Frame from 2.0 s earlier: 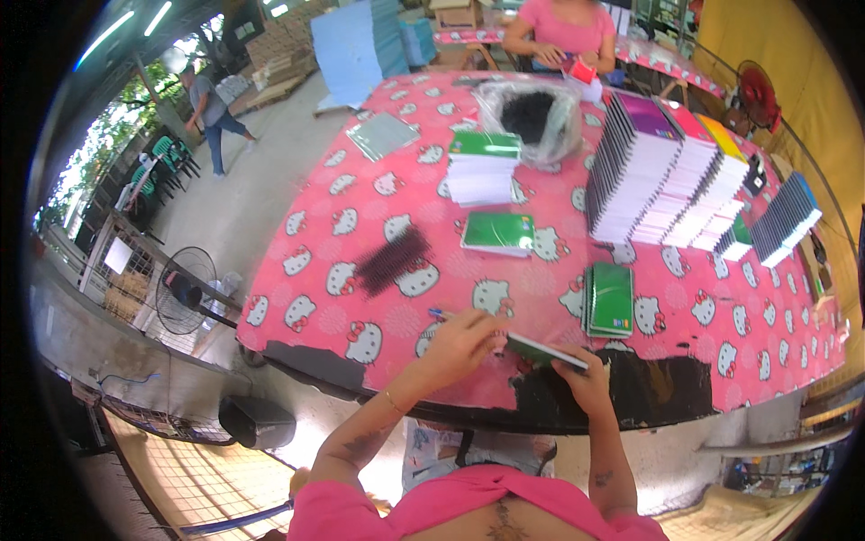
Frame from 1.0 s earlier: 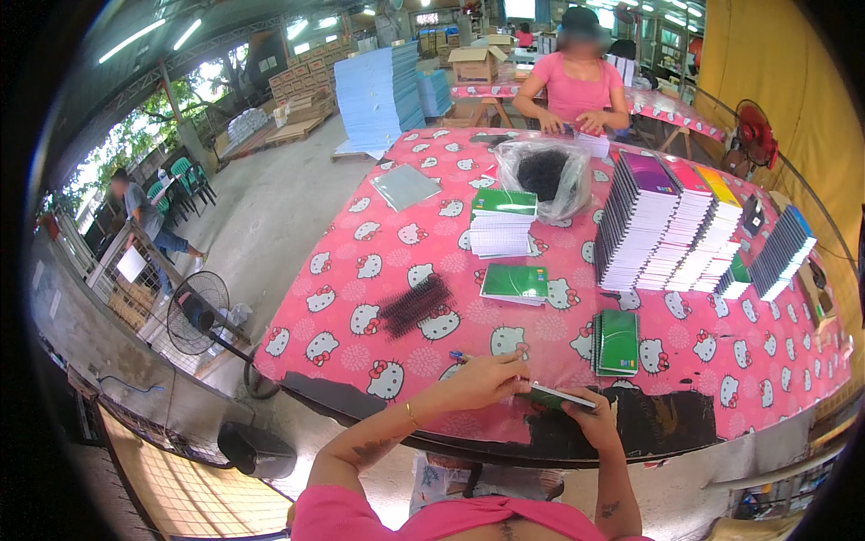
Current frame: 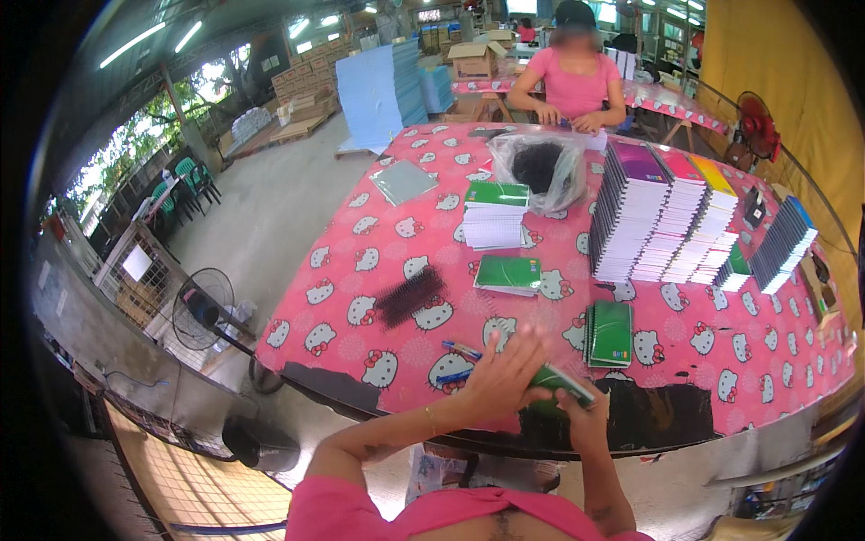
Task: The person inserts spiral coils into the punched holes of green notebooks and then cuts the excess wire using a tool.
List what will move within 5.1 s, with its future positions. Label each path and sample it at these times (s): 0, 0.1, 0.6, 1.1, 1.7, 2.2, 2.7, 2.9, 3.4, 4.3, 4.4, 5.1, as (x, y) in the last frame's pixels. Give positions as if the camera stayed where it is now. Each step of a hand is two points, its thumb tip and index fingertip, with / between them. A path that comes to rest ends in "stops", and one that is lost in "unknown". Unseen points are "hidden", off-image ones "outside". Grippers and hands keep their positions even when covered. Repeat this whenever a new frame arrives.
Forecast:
blue-handled cutting pliers: (464, 364) (464, 364) (464, 364) (464, 364) (464, 364) (464, 364) (464, 364) (464, 364) (464, 364) (500, 385) stops
black spiral coil: (556, 372) (555, 369) (553, 381) (569, 387) (566, 390) (568, 388) (562, 384) (561, 384) (553, 388) (531, 389) stops
left hand: (544, 392)/(537, 339) (546, 420)/(547, 368) (541, 423)/(542, 370) (563, 413)/(564, 360) (557, 391)/(565, 377) (561, 392)/(562, 377) (547, 390)/(556, 376) (549, 391)/(555, 376) (540, 393)/(551, 371) (504, 362)/(507, 381) stops
right hand: (558, 396)/(558, 382) (561, 394)/(562, 379) (547, 398)/(544, 384) (554, 397)/(553, 380) (550, 396)/(551, 377) (584, 399)/(586, 393) (574, 397)/(579, 386) (574, 395)/(580, 383) (563, 402)/(567, 384) (542, 423)/(540, 396) stops

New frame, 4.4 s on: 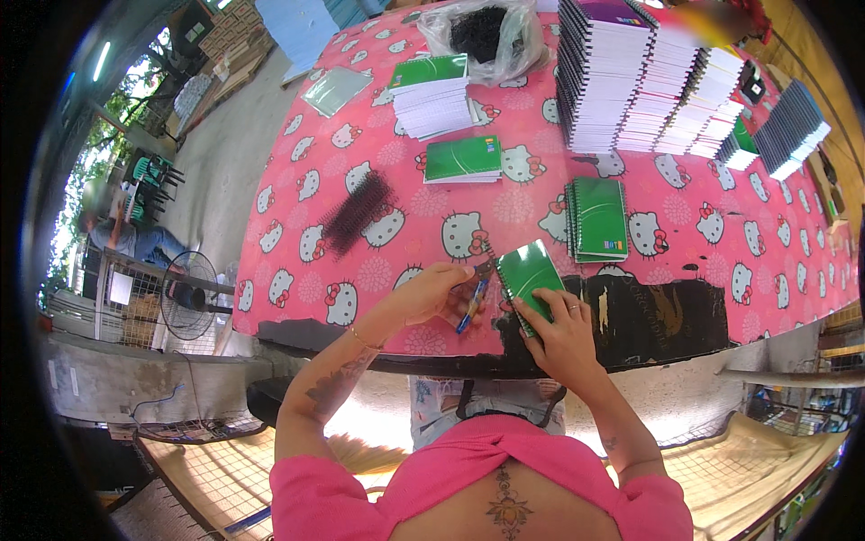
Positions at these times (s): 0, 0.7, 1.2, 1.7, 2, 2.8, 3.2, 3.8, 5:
green notebook: (531, 284) (532, 285) (532, 286) (596, 223) (607, 215) (605, 215) (586, 215) stops
blue-handled cutting pliers: (474, 296) (472, 295) (473, 276) (411, 262) (424, 282) stops
black spiral coil: (511, 296) (510, 296) (511, 297) (621, 240) (626, 222) hidden hidden hidden hidden
left hand: (472, 269)/(481, 290) (472, 270)/(477, 291) (473, 284)/(471, 269) (465, 238)/(470, 221) (460, 186)/(473, 158) (465, 195)/(465, 172) (456, 186)/(430, 147) (465, 190)/(440, 154) (466, 184)/(444, 154)
right hand: (530, 334)/(520, 303) (530, 333)/(521, 303) (534, 329)/(524, 301) (631, 224)/(625, 199) (631, 195)/(632, 171) (619, 196)/(630, 169) (501, 82)/(515, 82) (516, 56)/(506, 57) outside

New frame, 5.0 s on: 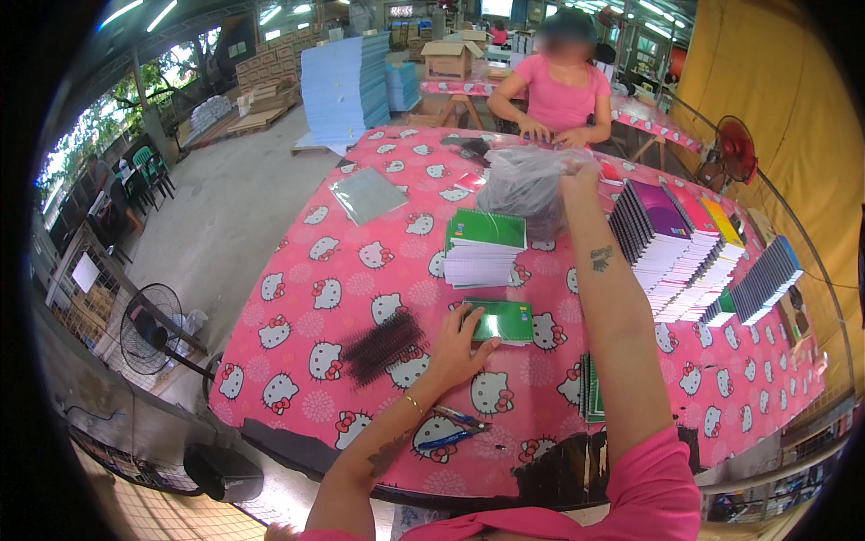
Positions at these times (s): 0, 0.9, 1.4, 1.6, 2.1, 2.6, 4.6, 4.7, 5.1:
green notebook: (497, 321) (497, 321) (489, 317) (547, 383) (540, 442) (532, 445) (527, 450) (530, 451) (535, 448)
black spiral coil: hidden hidden hidden hidden hidden (476, 433) (495, 437) (503, 440) (521, 427)
left hand: (495, 341)/(480, 308) (494, 341)/(478, 311) (482, 343)/(488, 330) (521, 380)/(534, 366) (402, 359)/(399, 349) (483, 439)/(486, 429) (500, 450)/(501, 417) (506, 448)/(504, 412) (509, 464)/(502, 421)
right hand: (562, 136)/(576, 139) (518, 203)/(520, 186) (535, 291)/(534, 235) (577, 395)/(598, 348) (553, 447)/(560, 431) (543, 451)/(539, 436) stops

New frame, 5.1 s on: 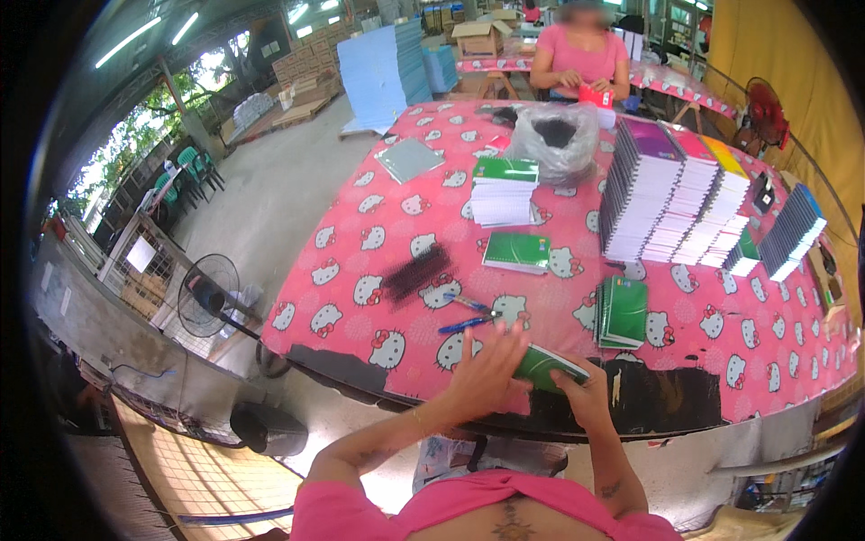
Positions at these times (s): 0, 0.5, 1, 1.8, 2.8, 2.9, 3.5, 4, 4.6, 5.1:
green notebook: (547, 369) (540, 373) (551, 370) (548, 376) (560, 379) (559, 379) (558, 381) (557, 377) (558, 381) (560, 384)
black spiral coil: (535, 348) (533, 356) (547, 362) (554, 369) (564, 371) (562, 371) (561, 375) (561, 368) (561, 372) (563, 376)
left hand: (524, 386)/(517, 339) (535, 385)/(523, 334) (538, 381)/(536, 349) (551, 405)/(547, 352) (554, 378)/(558, 362) (554, 376)/(558, 362) (548, 381)/(557, 365) (551, 375)/(557, 361) (550, 377)/(561, 363) (552, 379)/(562, 369)
right hand: (552, 376)/(551, 360) (542, 378)/(541, 362) (545, 375)/(541, 359) (542, 380)/(540, 360) (574, 377)/(572, 370) (574, 378)/(573, 373) (573, 380)/(575, 371) (565, 379)/(571, 363) (572, 376)/(571, 371) (573, 380)/(574, 376)

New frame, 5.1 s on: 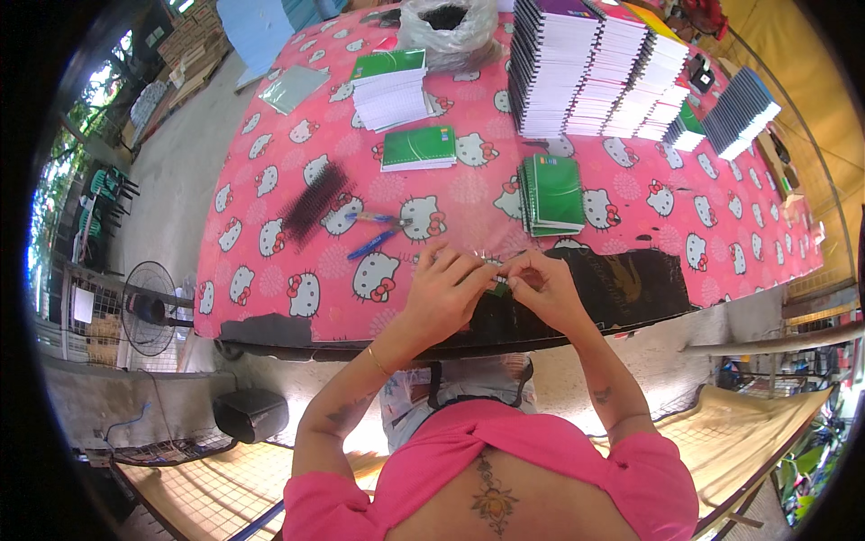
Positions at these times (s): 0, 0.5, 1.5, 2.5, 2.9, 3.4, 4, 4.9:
green notebook: (496, 288) (492, 289) (486, 280) (482, 280) (471, 285) (480, 271) (491, 274) (488, 276)
blue-handled cutting pliers: (380, 230) (380, 230) (380, 230) (380, 230) (380, 230) (380, 230) (392, 274) (429, 295)
black spiral coil: (497, 279) (494, 281) (488, 272) (484, 271) (472, 263) (476, 261) (467, 286) (471, 291)
left hand: (486, 284)/(493, 271) (479, 286)/(489, 270) (483, 281)/(485, 264) (480, 281)/(482, 263) (480, 275)/(481, 254) (438, 249)/(430, 216) (387, 267)/(395, 260) (427, 275)/(434, 292)
right hand: (510, 280)/(511, 275) (509, 286)/(505, 278) (496, 279)/(497, 262) (496, 285)/(491, 272) (484, 288)/(482, 265) (506, 280)/(506, 266) (497, 321)/(493, 290) (487, 324)/(491, 289)

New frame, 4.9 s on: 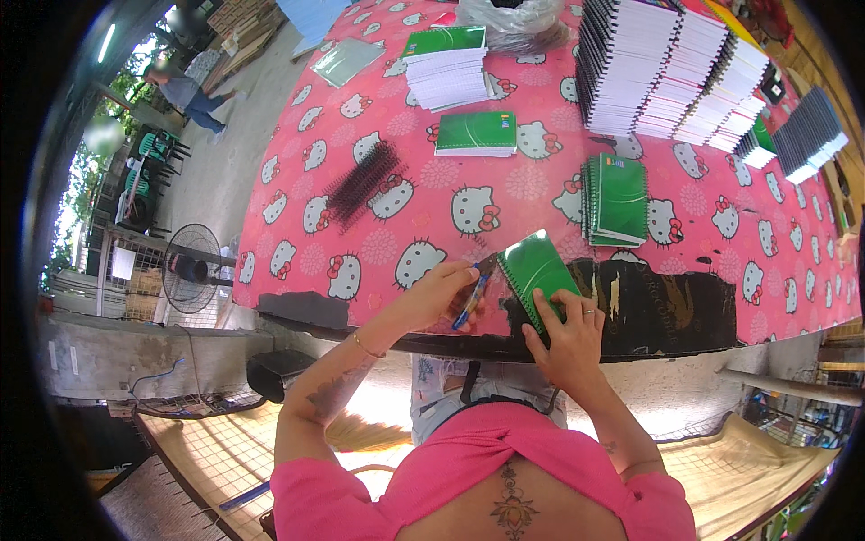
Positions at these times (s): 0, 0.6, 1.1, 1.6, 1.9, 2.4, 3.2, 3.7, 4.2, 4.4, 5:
green notebook: (539, 279) (543, 280) (567, 285) (614, 192) (624, 195) stops
green notebook: (476, 131) (476, 131) (476, 131) (476, 131) (492, 128) (534, 246) (531, 272) (532, 275) (529, 271) (531, 270) (523, 283)
blue-handled cutting pliers: (474, 292) (469, 269) (401, 236) (413, 244) stops
black spiral coil: (519, 292) (521, 291) (576, 256) (589, 192) (600, 194) stops
black spiral coil: hidden hidden hidden hidden hidden hidden hidden (390, 176) (443, 254) (451, 258) (464, 272)
left hand: (475, 271)/(480, 288) (460, 276)/(461, 255) (473, 237)/(481, 222) outside (498, 120)/(501, 104) (506, 236)/(526, 219) (386, 193)/(379, 184) (388, 187)/(382, 179) (452, 248)/(456, 232) (463, 261)/(465, 245) (472, 273)/(475, 252)
right hand: (530, 329)/(540, 294) (529, 333)/(545, 294) (604, 299)/(609, 275) (589, 232)/(604, 204) (609, 227)/(617, 208) (555, 266)/(576, 222) (545, 282)/(543, 267) (541, 288)/(538, 270) (541, 283)/(535, 262) (542, 282)/(537, 260) (538, 294)/(534, 275)

